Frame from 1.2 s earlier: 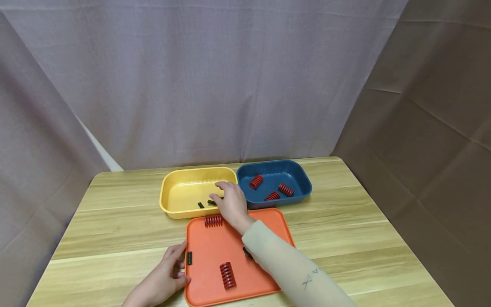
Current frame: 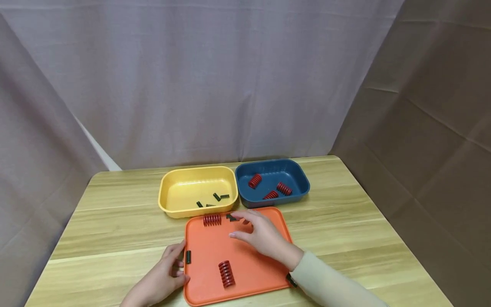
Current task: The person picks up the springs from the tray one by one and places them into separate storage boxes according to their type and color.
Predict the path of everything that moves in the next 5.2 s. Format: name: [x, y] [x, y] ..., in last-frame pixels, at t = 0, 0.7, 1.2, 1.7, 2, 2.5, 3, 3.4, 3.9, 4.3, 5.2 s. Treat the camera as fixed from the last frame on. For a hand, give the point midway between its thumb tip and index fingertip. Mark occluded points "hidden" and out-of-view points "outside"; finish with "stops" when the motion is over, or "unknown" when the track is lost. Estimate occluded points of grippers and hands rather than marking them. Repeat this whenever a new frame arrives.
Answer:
large red spring: [226, 274] [226, 274] [226, 274] [225, 275] [225, 272] [231, 254] [237, 235] [242, 225] [252, 207] [263, 196] [272, 179]
right hand: [239, 223] [235, 261] [233, 273] [232, 274] [232, 271] [238, 253] [245, 234] [250, 225] [260, 208] [270, 196] [278, 179]

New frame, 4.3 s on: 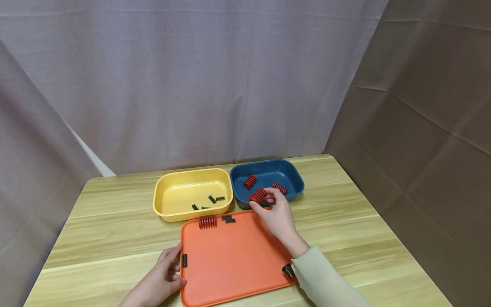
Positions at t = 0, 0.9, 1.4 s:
large red spring: [258, 196] [267, 179] hidden
right hand: [265, 196] [273, 179] unknown

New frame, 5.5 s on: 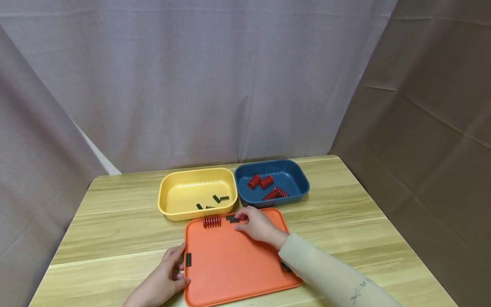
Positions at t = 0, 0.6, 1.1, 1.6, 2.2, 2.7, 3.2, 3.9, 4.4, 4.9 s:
small dark green spring: [235, 221] [238, 224] [239, 225] [238, 226] [228, 228] [219, 199] [211, 193] [208, 193] [202, 203] [202, 203]
right hand: [243, 222] [249, 225] [250, 226] [249, 227] [241, 228] [229, 202] [222, 195] [219, 195] [219, 190] [220, 190]

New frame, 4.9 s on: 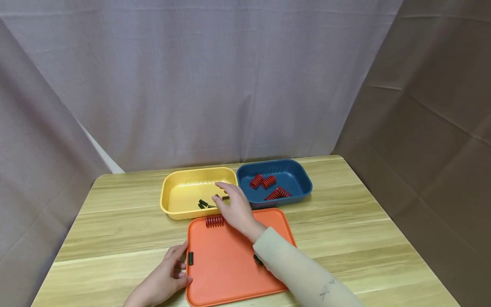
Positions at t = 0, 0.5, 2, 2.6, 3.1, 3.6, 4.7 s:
large red spring: [215, 222] [215, 222] [216, 227] [218, 233] [233, 232] [255, 213] [290, 182]
right hand: [223, 190] [223, 211] [224, 228] [228, 233] [242, 230] [266, 213] [299, 182]

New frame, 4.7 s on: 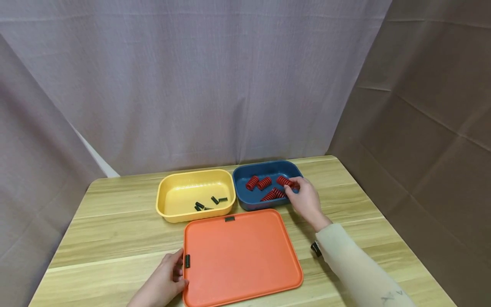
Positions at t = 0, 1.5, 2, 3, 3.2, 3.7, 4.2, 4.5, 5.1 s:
small dark green spring: [229, 219] [229, 219] [229, 219] [229, 219] [229, 219] [229, 219] [229, 219] [229, 220] [236, 233]
right hand: [294, 183] [296, 180] [290, 183] [253, 218] [248, 222] [240, 222] [237, 223] [236, 224] [245, 233]

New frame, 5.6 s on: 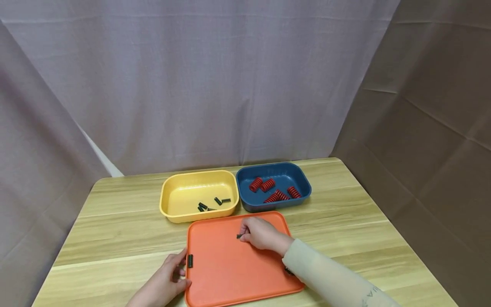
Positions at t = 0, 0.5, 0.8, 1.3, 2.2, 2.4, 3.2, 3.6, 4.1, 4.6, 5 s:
small dark green spring: [240, 235] [238, 236] [233, 227] [224, 202] [215, 197] [216, 196] [217, 207] stops
right hand: [250, 236] [248, 236] [243, 228] [232, 205] [224, 198] [223, 196] [223, 194] [221, 204] [215, 234] [205, 257] [201, 262]

